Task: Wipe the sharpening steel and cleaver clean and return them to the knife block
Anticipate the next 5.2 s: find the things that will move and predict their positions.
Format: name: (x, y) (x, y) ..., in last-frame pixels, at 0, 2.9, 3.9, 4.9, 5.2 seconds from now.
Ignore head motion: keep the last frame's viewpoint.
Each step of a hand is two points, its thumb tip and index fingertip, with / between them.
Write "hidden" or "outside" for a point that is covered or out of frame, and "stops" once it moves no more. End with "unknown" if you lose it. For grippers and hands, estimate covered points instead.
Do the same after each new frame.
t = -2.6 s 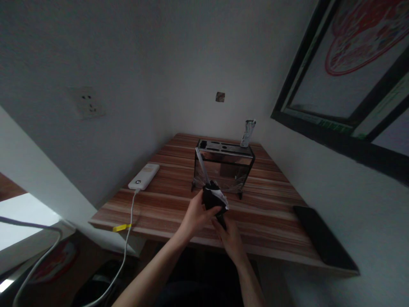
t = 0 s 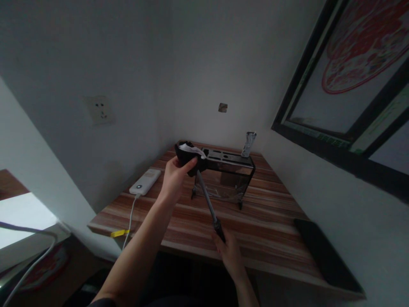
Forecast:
black and white cleaning cloth: (190, 158) (219, 208) (206, 182) (199, 156) (203, 158)
left hand: (197, 159)/(195, 157) (223, 217)/(219, 205) (212, 186)/(208, 180) (205, 158)/(204, 156) (209, 161)/(208, 159)

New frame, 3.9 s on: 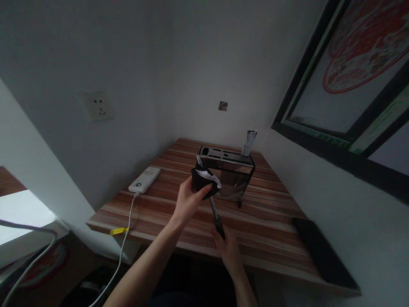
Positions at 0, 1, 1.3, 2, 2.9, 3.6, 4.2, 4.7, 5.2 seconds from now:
black and white cleaning cloth: (206, 181) (199, 154) (203, 156) (215, 180) (220, 206) (218, 205) (210, 190) (205, 179) (199, 161)
sharpening steel with black handle: (211, 200) (212, 200) (214, 200) (218, 199) (217, 193) (216, 193) (212, 200) stops
left hand: (212, 185)/(208, 179) (205, 156)/(205, 154) (210, 159)/(208, 158) (221, 186)/(218, 181) (225, 216)/(222, 205) (224, 211)/(220, 205) (216, 194)/(213, 189) (212, 184)/(209, 178) (206, 165)/(203, 161)
right hand: (212, 228)/(209, 233) (213, 229)/(210, 227) (214, 229)/(211, 233) (215, 227)/(213, 232) (215, 226)/(212, 223) (214, 225)/(211, 224) (212, 227)/(210, 230) (212, 228)/(210, 229) (213, 229)/(210, 225)

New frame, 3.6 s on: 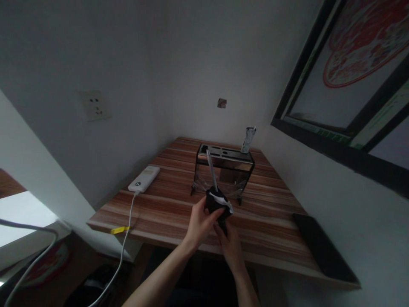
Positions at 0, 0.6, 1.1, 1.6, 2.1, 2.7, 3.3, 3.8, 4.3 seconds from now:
black and white cleaning cloth: (218, 203) (209, 188) (204, 177) (198, 159) (199, 154) (210, 164) (220, 203) (217, 205) (216, 207)
sharpening steel with black handle: (216, 191) (212, 197) (212, 198) (212, 199) (213, 198) (218, 199) (219, 193) (214, 193) (213, 195)
left hand: (224, 208)/(220, 203) (216, 192)/(212, 187) (211, 182)/(208, 176) (204, 163)/(202, 159) (205, 157)/(204, 153) (216, 171)/(213, 166) (225, 211)/(221, 203) (223, 213)/(219, 204) (221, 212)/(218, 205)

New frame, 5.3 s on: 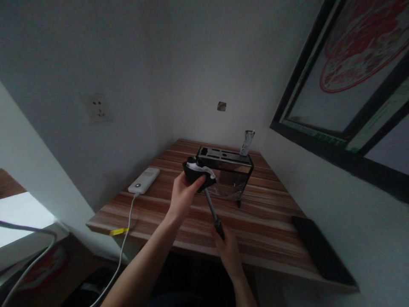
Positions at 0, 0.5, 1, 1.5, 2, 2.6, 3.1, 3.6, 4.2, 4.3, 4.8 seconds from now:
black and white cleaning cloth: (199, 173) (197, 158) (201, 158) (211, 173) (218, 199) (218, 209) (215, 211) (200, 184) (182, 159) (183, 159) (202, 175)
sharpening steel with black handle: (210, 201) (211, 200) (214, 200) (217, 200) (218, 199) (215, 196) (212, 198) (206, 202) (204, 201) (204, 202) (212, 202)
left hand: (205, 177)/(202, 171) (201, 160)/(200, 157) (206, 161)/(206, 157) (217, 178)/(214, 172) (223, 206)/(220, 200) (222, 218)/(218, 206) (220, 217)/(217, 209) (207, 191)/(202, 183) (188, 163)/(186, 157) (189, 162)/(188, 158) (208, 179)/(207, 174)

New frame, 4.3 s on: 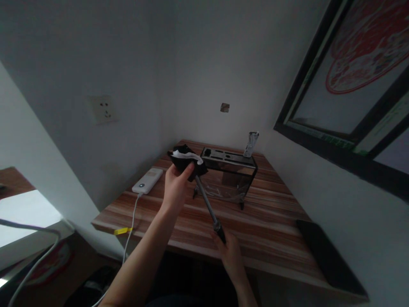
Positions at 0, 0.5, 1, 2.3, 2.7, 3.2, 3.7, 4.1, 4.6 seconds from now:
black and white cleaning cloth: (187, 160) (206, 177) (217, 196) (198, 181) (187, 161) (190, 160) (207, 183) (217, 204) (217, 210)
sharpening steel with black handle: (207, 203) (215, 203) (217, 200) (209, 204) (207, 203) (211, 203) (215, 203) (216, 198) (213, 198)
left hand: (194, 163)/(192, 159) (212, 181)/(211, 175) (223, 203)/(219, 197) (205, 185)/(202, 179) (194, 165)/(192, 160) (196, 163)/(196, 161) (214, 189)/(212, 184) (224, 212)/(220, 204) (222, 218)/(217, 206)

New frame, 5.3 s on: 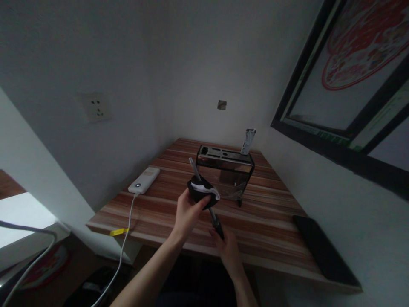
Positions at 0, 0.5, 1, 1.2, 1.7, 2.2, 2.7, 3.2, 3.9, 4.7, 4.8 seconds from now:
black and white cleaning cloth: (203, 192) (190, 167) (184, 157) (187, 158) (212, 188) (218, 207) (216, 207) (209, 189) (187, 160) (197, 169) (203, 177)
sharpening steel with black handle: (207, 200) (207, 202) (207, 201) (208, 202) (216, 200) (214, 195) (213, 195) (212, 200) (207, 203) (212, 203) (213, 203)
left hand: (210, 197)/(206, 190) (197, 171)/(194, 166) (191, 159)/(190, 156) (194, 163)/(194, 159) (218, 195)/(215, 188) (223, 217)/(219, 206) (222, 215)/(218, 205) (214, 195)/(210, 189) (192, 164)/(191, 159) (203, 175)/(203, 168) (209, 181)/(208, 175)

